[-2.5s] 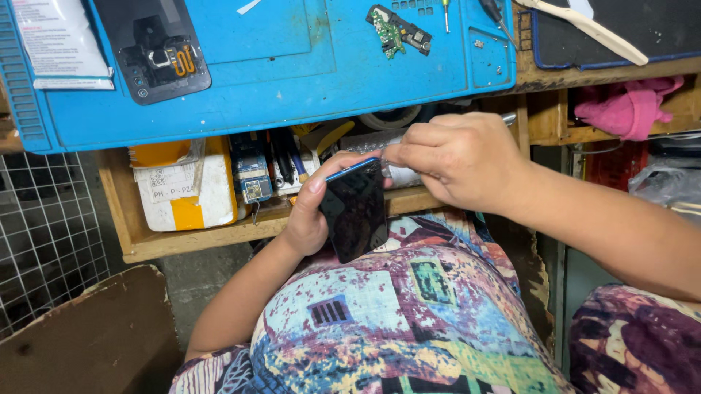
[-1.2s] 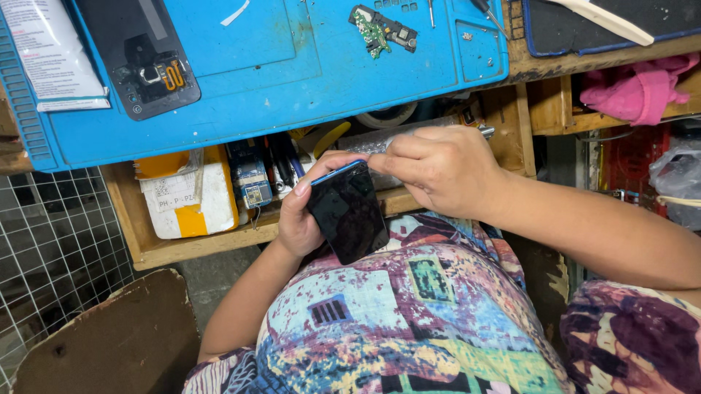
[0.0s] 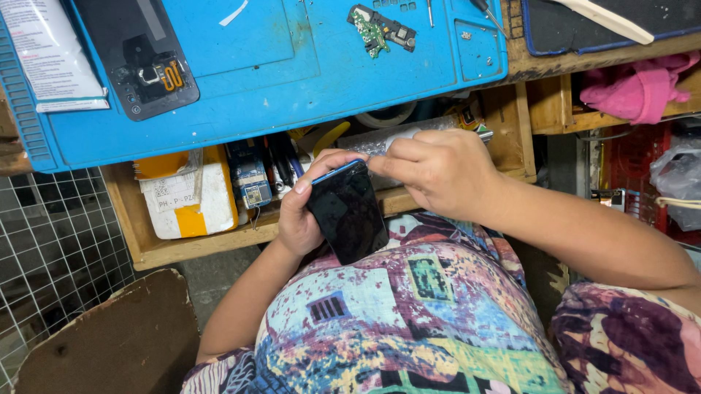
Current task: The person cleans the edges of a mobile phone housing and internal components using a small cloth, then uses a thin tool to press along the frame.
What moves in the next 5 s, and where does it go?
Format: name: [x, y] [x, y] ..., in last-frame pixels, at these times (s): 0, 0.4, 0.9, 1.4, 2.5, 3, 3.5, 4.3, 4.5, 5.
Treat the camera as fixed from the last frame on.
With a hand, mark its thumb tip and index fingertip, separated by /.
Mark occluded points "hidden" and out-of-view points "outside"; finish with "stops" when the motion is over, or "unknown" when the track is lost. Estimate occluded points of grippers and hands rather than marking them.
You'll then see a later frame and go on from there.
blue-framed smartphone: [348, 212] [348, 212] [348, 212] [345, 216] [344, 218] [352, 224] [355, 215] [322, 204] [325, 205] [266, 107]
thin metal blade tool: [483, 136] hidden hidden hidden [483, 166] [474, 171] [471, 174] [346, 188] [351, 197] [313, 94]
left hand: [302, 182]/[360, 159] [303, 182]/[361, 161] [299, 181]/[358, 162] [290, 185]/[353, 172] [302, 179]/[316, 173] [353, 217]/[337, 174] [361, 230]/[333, 181] [334, 212]/[279, 183] [330, 204]/[281, 183] [274, 126]/[175, 124]
right hand: [395, 171]/[374, 165] [393, 174]/[374, 169] [383, 181]/[370, 177] [389, 193]/[373, 188] [390, 210]/[367, 192] [381, 212]/[360, 187] [381, 212]/[359, 186] [353, 227]/[337, 177] [350, 223]/[344, 192] [302, 114]/[299, 81]

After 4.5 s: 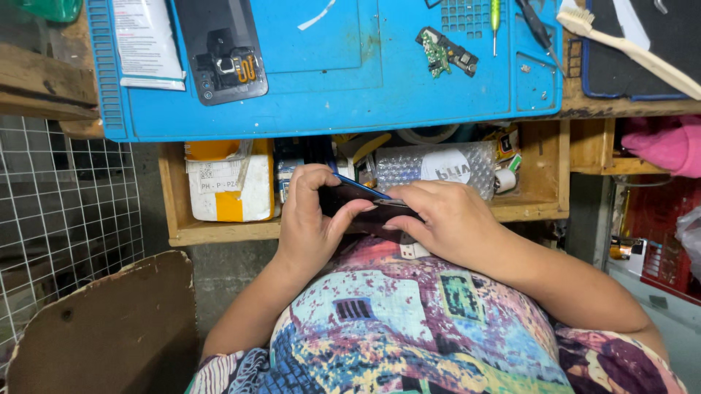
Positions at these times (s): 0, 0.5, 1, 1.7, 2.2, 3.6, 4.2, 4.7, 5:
blue-framed smartphone: [367, 206] [351, 104] [363, 82] [362, 70] [368, 62] [359, 75] [378, 69] [375, 70] [359, 71]
thin metal blade tool: [392, 202] [400, 100] [386, 55] [314, 75] [338, 74] hidden [490, 64] [415, 73] [363, 82]
left hand: [370, 206]/[331, 178] [347, 123]/[269, 105] [346, 101]/[285, 73] [342, 95]/[281, 44] [343, 94]/[280, 39] [341, 94]/[294, 69] [350, 96]/[292, 72] [348, 96]/[292, 81] [349, 96]/[290, 74]
right hand: [387, 227]/[387, 196] [383, 116]/[392, 86] [380, 87]/[363, 17] [363, 90]/[313, 70] [351, 93]/[312, 71] [338, 66]/[302, 65] [484, 96]/[481, 35] [445, 73]/[432, 64] [381, 68]/[338, 46]

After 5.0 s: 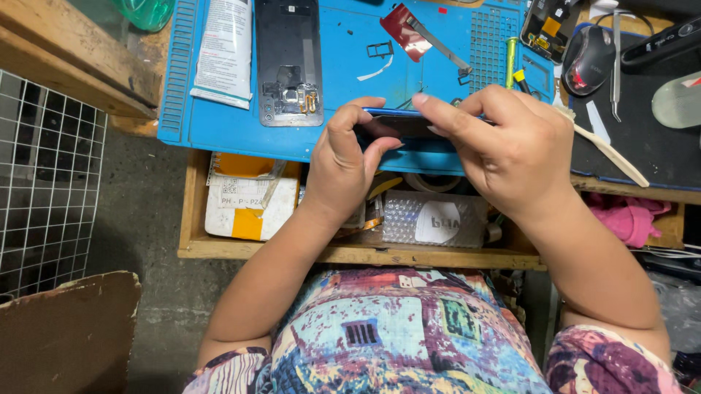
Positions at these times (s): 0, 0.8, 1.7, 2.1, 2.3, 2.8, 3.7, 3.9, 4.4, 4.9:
blue-framed smartphone: [418, 123] [393, 124] [408, 135] [414, 134] [418, 133] [428, 134] [419, 133] [417, 132] [427, 132] [425, 132]
thin metal blade tool: [440, 130] [565, 112] [563, 80] [568, 81] [587, 95] [606, 153] [580, 141] [583, 142] [612, 148] [624, 142]
left hand: [397, 141]/[364, 114] [394, 139]/[366, 113] [396, 144]/[382, 126] [396, 141]/[386, 122] stops
right hand: [453, 123]/[431, 101] [427, 120]/[397, 108] [422, 131]/[422, 119] [421, 130]/[418, 117] [448, 126]/[427, 116] [479, 141]/[455, 127] [456, 135]/[432, 125] [453, 137]/[431, 125] [469, 133]/[449, 123] [476, 134]/[454, 125]

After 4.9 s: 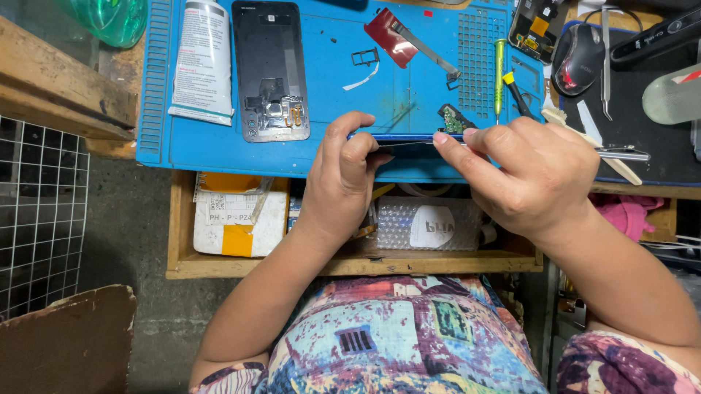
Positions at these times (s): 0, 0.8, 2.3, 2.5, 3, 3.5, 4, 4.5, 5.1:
blue-framed smartphone: [411, 143] [416, 145] [419, 149] [420, 144] [422, 144] [421, 143] [422, 144] [432, 146] [425, 144]
thin metal blade tool: [613, 154] [623, 113] [626, 105] [616, 127] [635, 134] [654, 140] [662, 141] [679, 144] [643, 150]
left hand: [380, 151]/[370, 138] [382, 151]/[368, 140] [407, 160]/[409, 143] [403, 154]/[409, 136] stops
right hand: [461, 146]/[437, 138] [466, 145]/[446, 140] [463, 146]/[451, 141] [465, 144]/[450, 133] [484, 154]/[455, 138] [478, 149]/[460, 140] [483, 146]/[472, 144] [498, 147]/[486, 144] [493, 158]/[462, 142]

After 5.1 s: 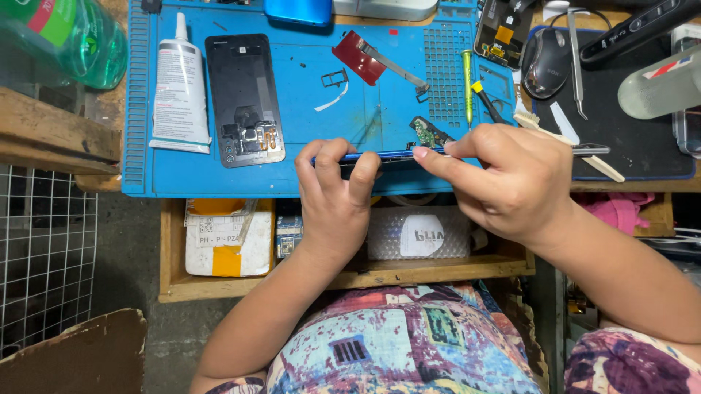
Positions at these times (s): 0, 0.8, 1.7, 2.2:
thin metal blade tool: [586, 151] [587, 121] [578, 115] [552, 183]
right hand: [453, 167]/[419, 155] [446, 165]/[415, 156] [448, 156]/[418, 152] [438, 178]/[411, 161]

